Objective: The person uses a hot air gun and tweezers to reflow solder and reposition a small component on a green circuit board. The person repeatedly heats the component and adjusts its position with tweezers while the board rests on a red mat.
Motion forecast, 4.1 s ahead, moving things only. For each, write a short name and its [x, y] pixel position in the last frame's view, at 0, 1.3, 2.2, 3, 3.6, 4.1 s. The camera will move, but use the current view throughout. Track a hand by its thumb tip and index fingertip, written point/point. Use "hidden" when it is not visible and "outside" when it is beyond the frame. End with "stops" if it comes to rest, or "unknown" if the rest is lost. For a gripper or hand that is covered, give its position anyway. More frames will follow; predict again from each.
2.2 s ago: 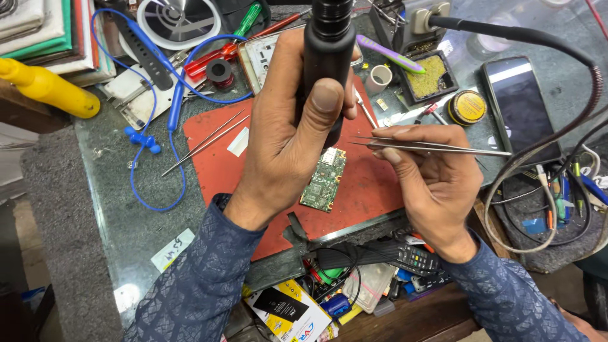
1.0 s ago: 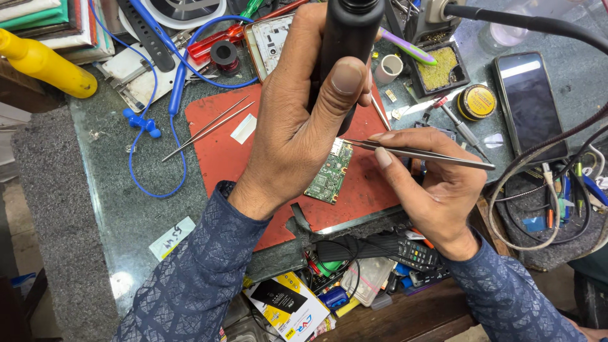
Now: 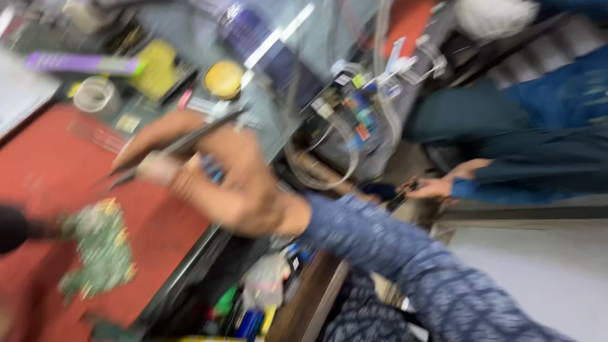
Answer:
black hot air gun: [11, 228] outside outside outside outside outside
long steel tweezers: [173, 147] [174, 155] [178, 154] [178, 156] [278, 111] [221, 183]
right hand: [160, 169]/[151, 167] [141, 178]/[138, 156] [151, 178]/[136, 171] [150, 179]/[144, 161] [227, 124]/[233, 102] [173, 189]/[162, 178]

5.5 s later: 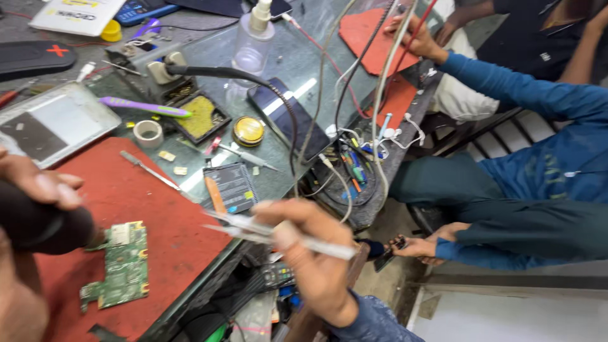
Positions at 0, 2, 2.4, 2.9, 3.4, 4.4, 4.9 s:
black hot air gun: hidden [41, 237] [37, 231] outside outside outside outside
long steel tweezers: [280, 237] [311, 89] [238, 159] [209, 178] [197, 184] [193, 202] [192, 204]
right hand: [275, 231]/[263, 208] [367, 114]/[303, 97] [227, 162]/[227, 140] [182, 192]/[181, 178] [172, 200]/[171, 184] [160, 220]/[155, 204] [157, 222]/[150, 205]

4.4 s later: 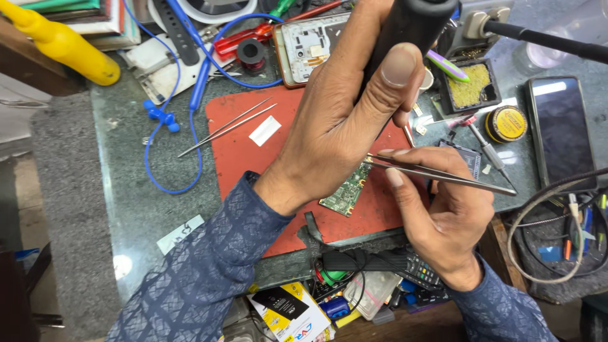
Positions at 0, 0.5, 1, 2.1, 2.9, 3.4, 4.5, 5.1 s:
black hot air gun: [407, 33] [405, 38] [403, 41] [407, 43] [408, 47] stops
left hand: [384, 86]/[396, 10] [378, 97]/[390, 22] [378, 102]/[384, 11] [387, 99]/[387, 14] [381, 109]/[391, 22] [386, 110]/[395, 25] [387, 109]/[390, 21] [385, 110]/[398, 22]

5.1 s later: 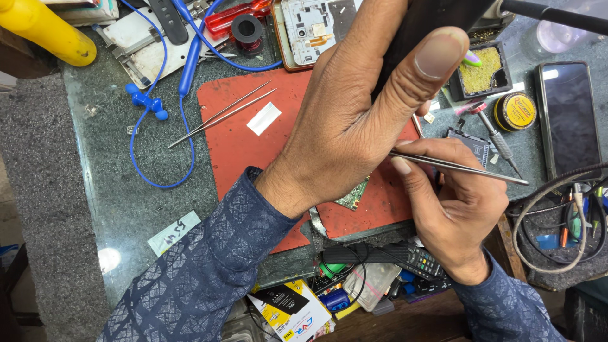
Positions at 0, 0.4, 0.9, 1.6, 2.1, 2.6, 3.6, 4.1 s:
black hot air gun: [433, 21] [433, 19] [428, 22] [435, 22] [433, 23] [436, 22] [431, 16] [449, 43]
long steel tweezers: [451, 166] [451, 165] [449, 166] [465, 164] [467, 163] [463, 163] [461, 163] [422, 159]
left hand: [407, 89]/outside [411, 86]/outside [406, 90]/[416, 2] [409, 90]/[412, 0] [408, 91]/outside [411, 91]/outside [420, 71]/[434, 16] [455, 81]/outside
right hand: [401, 159]/[408, 145] [400, 159]/[407, 144] [399, 161]/[406, 146] [413, 158]/[425, 148] [414, 158]/[426, 148] [409, 156]/[419, 147] [424, 149]/[443, 135] [412, 164]/[422, 134]

